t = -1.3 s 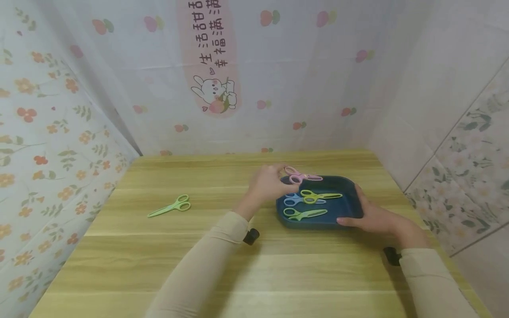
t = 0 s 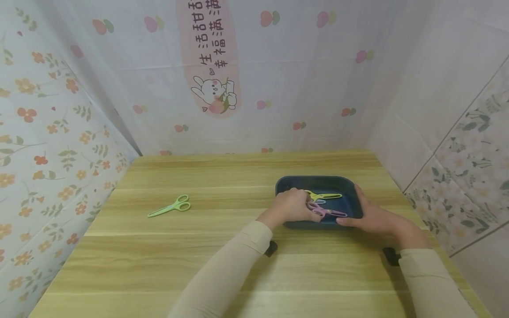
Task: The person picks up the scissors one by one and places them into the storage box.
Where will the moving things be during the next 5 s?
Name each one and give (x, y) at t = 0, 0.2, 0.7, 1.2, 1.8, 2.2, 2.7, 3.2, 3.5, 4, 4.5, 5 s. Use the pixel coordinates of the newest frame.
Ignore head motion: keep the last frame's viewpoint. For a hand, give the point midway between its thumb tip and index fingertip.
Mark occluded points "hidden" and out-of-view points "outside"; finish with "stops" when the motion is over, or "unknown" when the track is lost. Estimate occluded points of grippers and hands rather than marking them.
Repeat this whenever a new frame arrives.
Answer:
light green scissors: (173, 207) (173, 207) (173, 207) (173, 207) (173, 207) (173, 207) (173, 207) (173, 207) (173, 207) (177, 205) (204, 193) (208, 195)
left hand: (318, 217) (318, 219) (318, 212) (311, 203) (283, 175) (248, 169) (213, 175) (192, 196) (188, 200) (191, 203) (212, 203) (202, 211)

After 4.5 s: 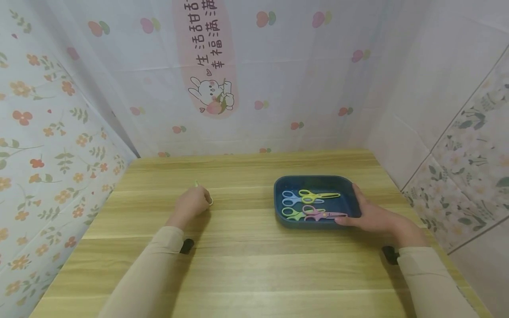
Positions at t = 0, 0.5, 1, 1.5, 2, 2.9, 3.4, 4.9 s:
light green scissors: (201, 194) (206, 197) (204, 197) (207, 196) (213, 192) (296, 178) (322, 196) (323, 203)
left hand: (210, 203) (200, 212) (198, 202) (200, 211) (207, 203) (288, 181) (313, 203) (314, 211)

